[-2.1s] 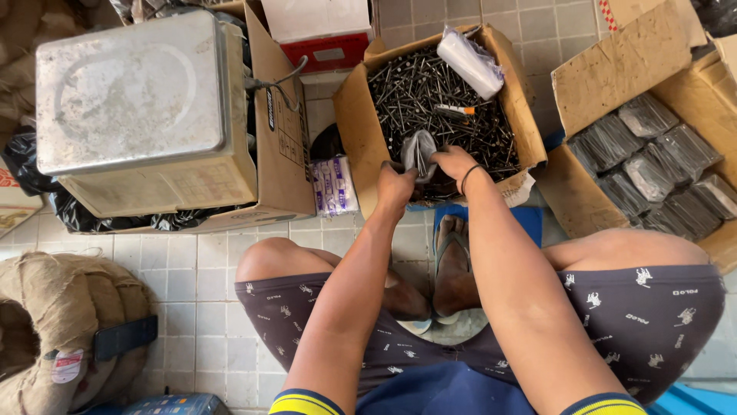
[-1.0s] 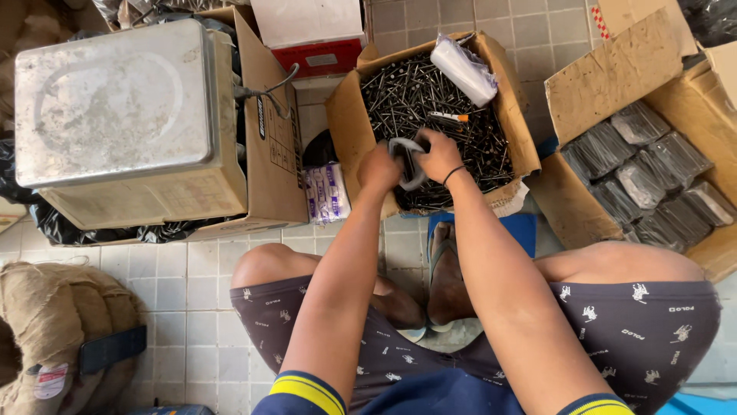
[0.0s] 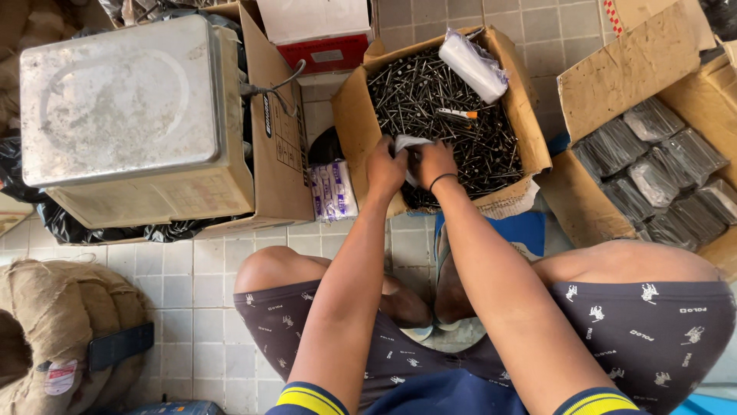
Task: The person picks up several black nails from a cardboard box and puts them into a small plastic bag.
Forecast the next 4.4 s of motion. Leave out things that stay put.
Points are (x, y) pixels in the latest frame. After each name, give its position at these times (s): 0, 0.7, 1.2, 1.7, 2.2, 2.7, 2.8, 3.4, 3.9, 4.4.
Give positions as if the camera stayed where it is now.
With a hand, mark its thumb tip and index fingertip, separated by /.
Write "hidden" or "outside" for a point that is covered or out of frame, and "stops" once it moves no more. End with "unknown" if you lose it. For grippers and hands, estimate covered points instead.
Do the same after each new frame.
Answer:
small clear plastic bag: (409, 152) (421, 161) (417, 144) (421, 140) (424, 154) (423, 153) (426, 153) (421, 153) (433, 155) (433, 151)
left hand: (412, 145)/(402, 139) (406, 154)/(405, 139) (409, 145)/(402, 136) (423, 145)/(410, 132) (409, 136)/(415, 137) (425, 153)/(410, 139) (417, 153)/(410, 145) (409, 134)/(403, 144) (424, 160)/(421, 149) (421, 152)/(411, 145)
right hand: (404, 161)/(407, 154) (414, 173)/(430, 165) (429, 129)/(438, 109) (435, 122)/(453, 105) (435, 144)/(431, 146) (445, 132)/(434, 151) (447, 133)/(442, 148) (436, 143)/(438, 140) (438, 132)/(436, 133) (443, 128)/(451, 128)

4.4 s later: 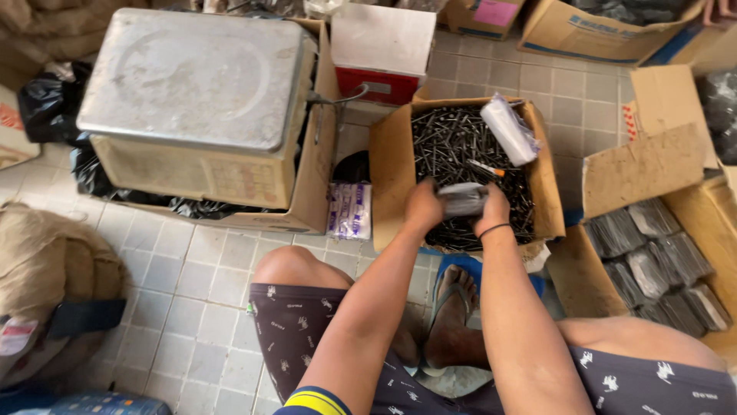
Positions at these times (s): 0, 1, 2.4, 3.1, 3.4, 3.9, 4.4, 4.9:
small clear plastic bag: (462, 201) (450, 178) (444, 178) (444, 178) (446, 179) (456, 175) (457, 167) (456, 174)
bunch of black nails: hidden hidden hidden hidden hidden (476, 204) (478, 189) (490, 175)
left hand: (454, 199)/(444, 191) (430, 171)/(427, 176) (424, 166)/(423, 173) (425, 169)/(422, 174) (426, 171)/(422, 175) (433, 168)/(430, 171) (447, 178)/(433, 166) (436, 166)/(452, 174)
right hand: (476, 183)/(480, 184) (458, 224)/(462, 201) (446, 221)/(451, 224) (449, 240)/(456, 231) (450, 224)/(457, 225) (468, 220)/(481, 226) (479, 204)/(480, 219) (490, 160)/(481, 168)

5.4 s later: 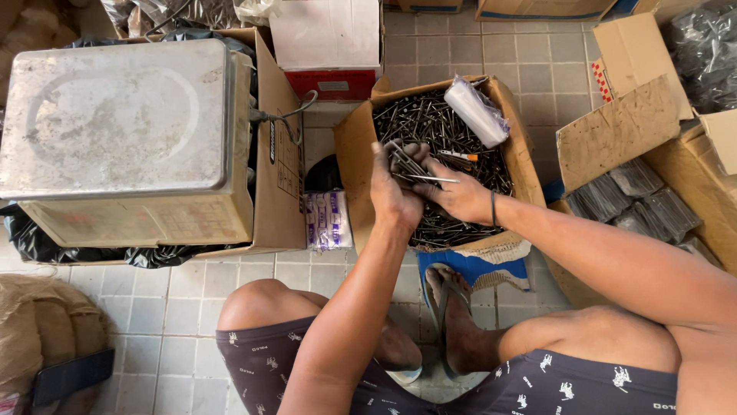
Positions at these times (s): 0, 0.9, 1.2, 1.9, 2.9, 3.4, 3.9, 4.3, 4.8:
bunch of black nails: (415, 168) (418, 188) (406, 180) (417, 176) (407, 147) (415, 146) (414, 165) (416, 167) (418, 170)
left hand: (375, 150)/(398, 149) (386, 155)/(414, 168) (394, 155)/(409, 166) (391, 153)/(387, 134) (393, 148)/(406, 176) (403, 149)/(418, 156) (408, 184)/(399, 192) (413, 180)/(406, 181) (405, 181)/(402, 178)
right hand: (412, 184)/(413, 169) (424, 167)/(413, 147) (405, 180)/(402, 164) (442, 157)/(421, 178) (417, 156)/(411, 138) (404, 156)/(407, 157) (402, 166)/(406, 164) (414, 179)/(414, 179) (431, 168)/(436, 173)

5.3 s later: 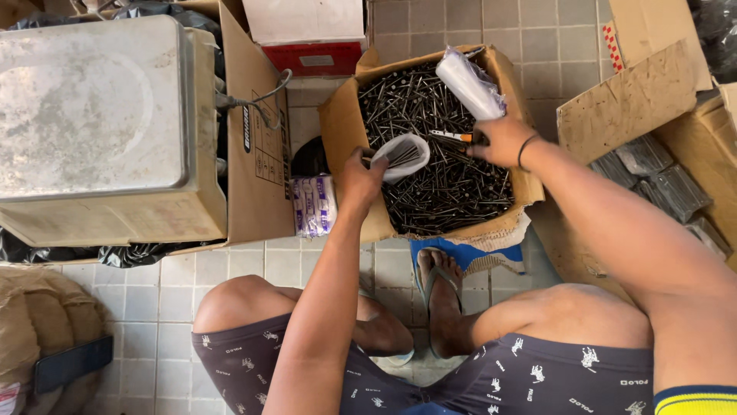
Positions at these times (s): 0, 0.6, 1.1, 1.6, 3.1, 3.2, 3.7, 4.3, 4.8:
small clear plastic bag: (401, 157) (400, 161) (400, 161) (399, 163) (391, 196) stops
bunch of black nails: hidden hidden hidden (452, 157) (426, 153) (422, 152) (403, 143) (386, 151) (379, 163)
lighter with orange end: (451, 135) (451, 135) (443, 143) (441, 169) stops
left hand: (386, 159)/(380, 155) (366, 134)/(371, 154) (375, 139)/(372, 151) (389, 171)/(381, 166) (417, 156)/(433, 177) (421, 155)/(429, 182) (403, 145)/(411, 170) (394, 151)/(399, 158) (381, 146)/(395, 161)
right hand: (458, 159)/(473, 144) (457, 174)/(473, 138) (456, 175)/(469, 152) (460, 173)/(466, 167) (420, 163)/(429, 173) (418, 160)/(426, 168) (399, 131)/(408, 123) (368, 113)/(377, 124) (366, 124)/(373, 135)

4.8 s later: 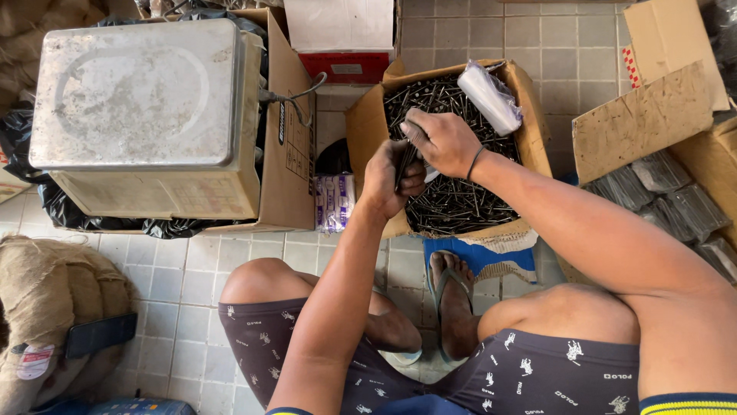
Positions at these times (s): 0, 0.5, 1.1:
bunch of black nails: (405, 159) (418, 138) (421, 125)
right hand: (397, 121)/(401, 133) (406, 105)/(413, 114) (406, 133)/(410, 137)

